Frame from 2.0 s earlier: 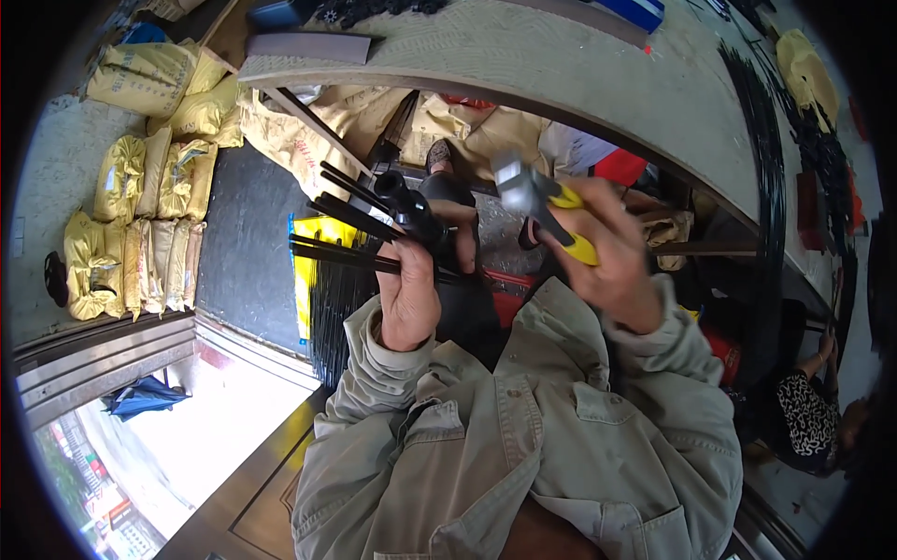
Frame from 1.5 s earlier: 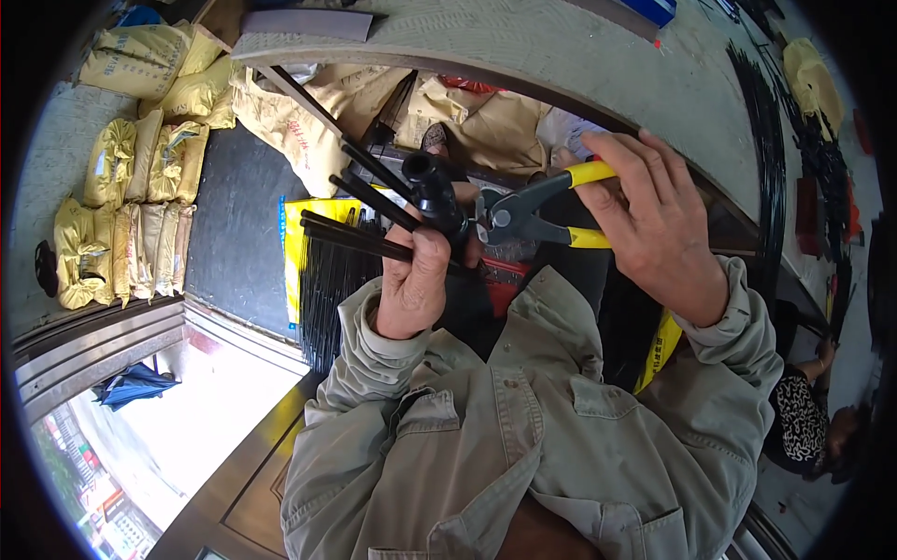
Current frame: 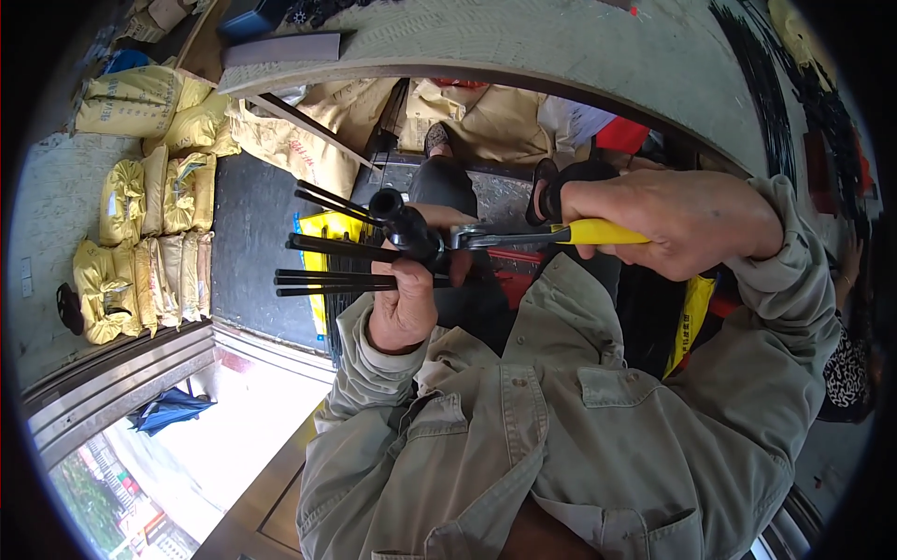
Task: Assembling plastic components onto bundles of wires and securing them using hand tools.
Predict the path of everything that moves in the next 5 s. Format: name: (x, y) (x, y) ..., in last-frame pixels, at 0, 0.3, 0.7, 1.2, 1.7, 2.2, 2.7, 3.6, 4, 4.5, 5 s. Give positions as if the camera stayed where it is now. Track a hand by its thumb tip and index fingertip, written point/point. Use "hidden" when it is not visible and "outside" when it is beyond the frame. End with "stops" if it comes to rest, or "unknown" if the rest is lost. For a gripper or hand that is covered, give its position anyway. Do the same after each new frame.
yellow-handled end-cutting pliers: (549, 234) (513, 213) (568, 159) (543, 165) (402, 222) (410, 240) (421, 239) (490, 225) (499, 218) (618, 21) (618, 21)
black rib bundle with plastic sleeve: (385, 249) (364, 232) (288, 247) (313, 225) (308, 262) (319, 271) (327, 279) (340, 218) (356, 208) (371, 204) (657, 163)
left hand: (404, 278)/(459, 221) (372, 244)/(438, 199) (241, 334)/(319, 216) (248, 307)/(287, 212) (381, 346)/(365, 239) (391, 328)/(371, 248) (388, 309)/(380, 251) (315, 263)/(418, 207) (382, 249)/(437, 203) (355, 179)/(376, 171) (481, 192)/(504, 187)
right hand: (614, 253)/(588, 240) (580, 239)/(554, 220) (580, 189)/(577, 187) (569, 170)/(553, 153) (478, 193)/(449, 171) (486, 211)/(454, 191) (493, 209)/(471, 193) (560, 250)/(529, 230) (565, 242)/(539, 218) (568, 124)/(561, 77) (657, 163)/(621, 159)

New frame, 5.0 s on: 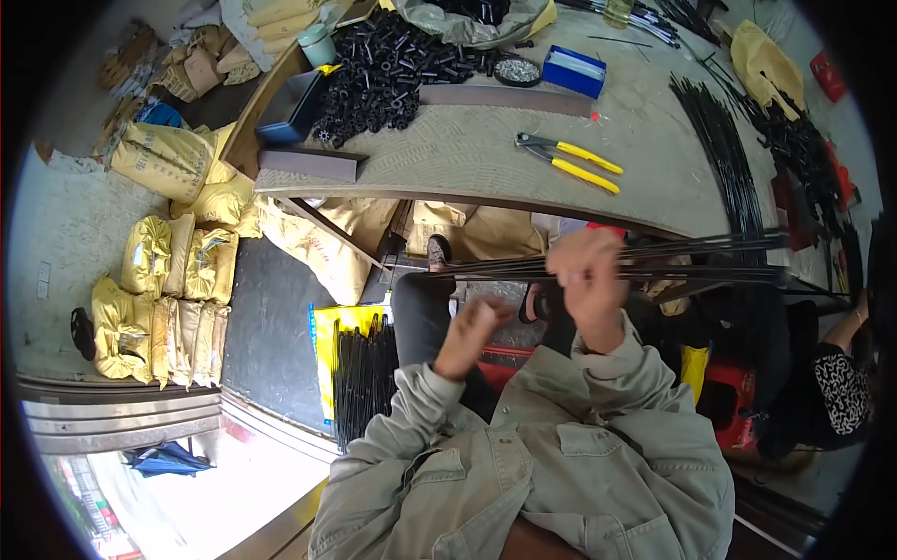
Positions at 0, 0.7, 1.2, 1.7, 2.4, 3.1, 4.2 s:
black rib bundle with plastic sleeve: (596, 262) (469, 297) (420, 257) (413, 261) (519, 221) (507, 226) (442, 295)
small black plastic hub cap: hidden hidden hidden (428, 103) (531, 186) (520, 213) (442, 284)
left hand: (467, 296)/(487, 291) (482, 305)/(473, 281) (435, 264)/(437, 253) (432, 262)/(431, 251) (539, 222)/(527, 201) (516, 240)/(503, 208) (430, 299)/(434, 272)
right hand: (594, 263)/(567, 264) (492, 313)/(498, 291) (436, 122)/(429, 112) (434, 109)/(423, 94) (552, 194)/(540, 176) (528, 223)/(529, 202) (456, 314)/(462, 285)

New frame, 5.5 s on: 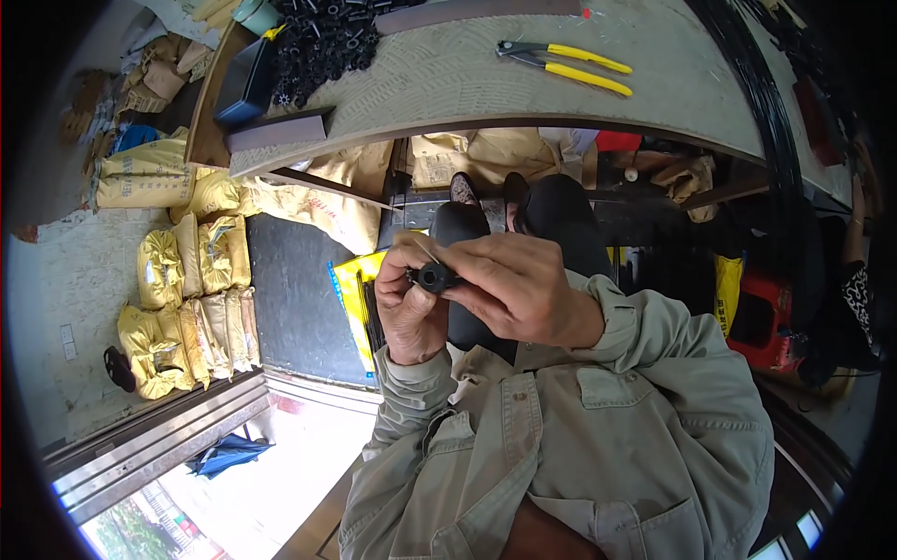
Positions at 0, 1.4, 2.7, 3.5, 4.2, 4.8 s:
yellow-handled end-cutting pliers: (561, 63) (561, 63) (403, 183) (458, 236) (533, 317) (523, 280)
black rib bundle with plastic sleeve: (432, 283) (431, 299) (420, 270) (405, 270) (453, 324) (463, 304)
small black plastic hub cap: (432, 276) (422, 291) (417, 260) (401, 261) (450, 319) (462, 298)
left hand: (425, 292)/(424, 266) (462, 307)/(440, 263) (391, 280)/(450, 257) (379, 282)/(432, 246) (491, 367)/(492, 281) (497, 347)/(492, 268)
right hand: (450, 290)/(443, 247) (467, 282)/(447, 269) (469, 266)/(451, 242) (518, 184)/(509, 178) (612, 336)/(568, 309) (597, 276)/(550, 236)

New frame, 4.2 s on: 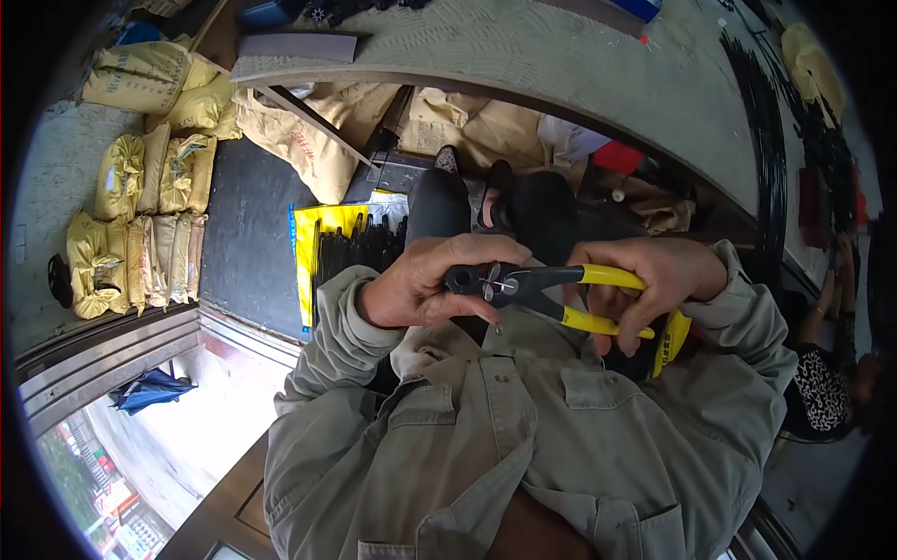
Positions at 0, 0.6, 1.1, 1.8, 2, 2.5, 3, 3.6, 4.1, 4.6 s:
yellow-handled end-cutting pliers: (563, 294) (565, 259) (553, 246) (597, 24) outside outside (568, 73) (578, 170) (513, 159) (528, 205)
black rib bundle with plastic sleeve: (461, 286) (474, 268) (471, 256) (454, 217) (450, 205) (423, 190) (446, 164) (462, 252) (417, 232) (419, 226)
small black plastic hub cap: (460, 279) (474, 261) (469, 248) (453, 210) (449, 199) (422, 184) (447, 156) (462, 242) (415, 224) (417, 220)
left hand: (492, 340)/(515, 251) (499, 320)/(515, 238) (508, 302)/(510, 222) (429, 216)/(472, 186) (437, 202)/(475, 183) (405, 182)/(451, 173) (416, 151)/(479, 150) (443, 259)/(490, 218) (379, 242)/(446, 206) (388, 238)/(448, 197)
right hand: (614, 334)/(573, 299) (604, 275)/(580, 222) (588, 266)/(571, 230) (574, 52)/(571, 46) outside outside (515, 131)/(515, 129) (493, 255)/(499, 229) (471, 219)/(476, 201) (562, 187)/(554, 169)

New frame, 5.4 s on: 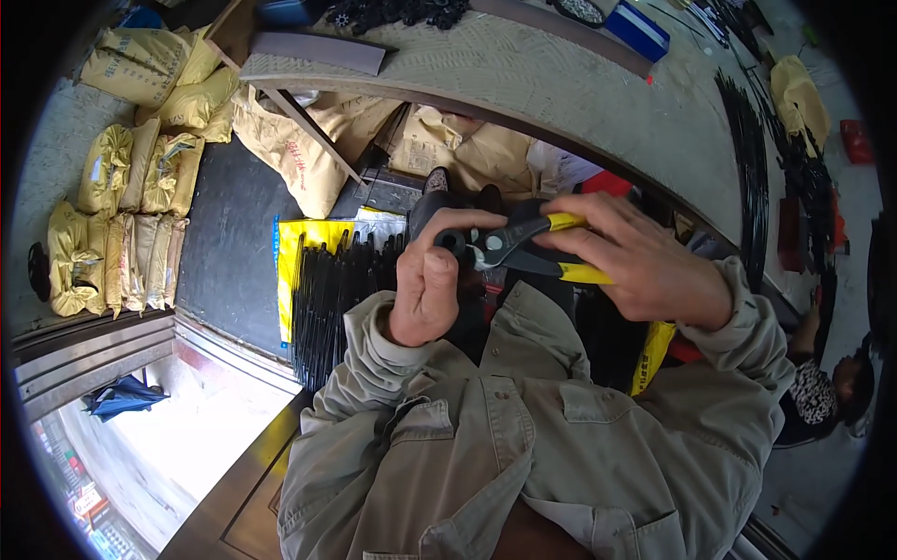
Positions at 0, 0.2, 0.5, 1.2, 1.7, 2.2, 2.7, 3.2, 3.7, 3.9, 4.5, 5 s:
yellow-handled end-cutting pliers: (544, 246) (576, 265) (572, 263) (660, 124) stops
black rib bundle with plastic sleeve: (451, 252) (469, 263) (477, 258) (314, 262) hidden hidden hidden hidden hidden hidden hidden hidden
small black plastic hub cap: (450, 242) (466, 255) (477, 250) hidden hidden hidden hidden hidden hidden hidden hidden hidden
bunch of thin black metal ribs: hidden hidden hidden hidden hidden hidden (808, 110) (783, 80) (695, 17) (646, 22) (618, 37) (609, 27)
left hand: (437, 252)/(485, 220) (445, 269)/(501, 243) (473, 266)/(504, 233) (309, 243)/(310, 228) (392, 230)/(372, 208) (500, 276)/(494, 257) (480, 283)/(479, 271) (487, 273)/(487, 266) outside/(716, 10) outside (648, 10)/(650, 17) outside/(648, 9)
right hand: (589, 265)/(570, 244) (615, 299)/(590, 277) (601, 293)/(584, 274) (707, 156)/(721, 141) (739, 186)/(754, 191) (756, 172)/(760, 172) (811, 87)/(816, 97) (768, 68)/(762, 75) (696, 54)/(681, 31) (655, 100)/(630, 67) (659, 71)/(642, 62) (664, 66)/(653, 65)

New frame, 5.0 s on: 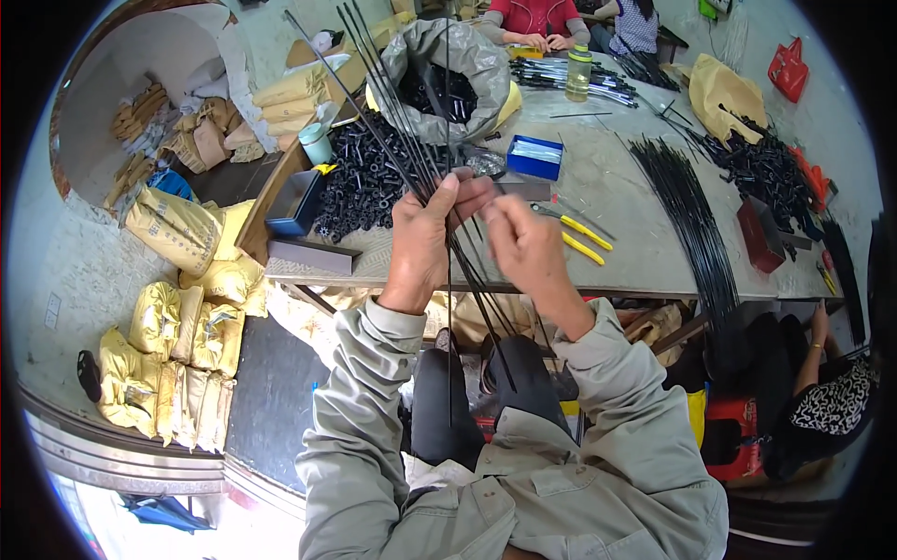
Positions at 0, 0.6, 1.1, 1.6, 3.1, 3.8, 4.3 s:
bunch of thin black metal ribs: (442, 210) (441, 190) (436, 194) (422, 216) (427, 218) (460, 254) (471, 255)
left hand: (449, 173)/(466, 175) (433, 158)/(457, 159) (432, 155)/(455, 161) (428, 188)/(457, 179) (456, 207)/(464, 182) (474, 305)/(483, 250) (466, 278)/(468, 230)
right hand: (491, 211)/(490, 212) (496, 168)/(478, 184) (494, 218)/(491, 214) (645, 147)/(658, 161) (480, 292)/(465, 298) (472, 315)/(476, 305) (475, 209)/(491, 221)

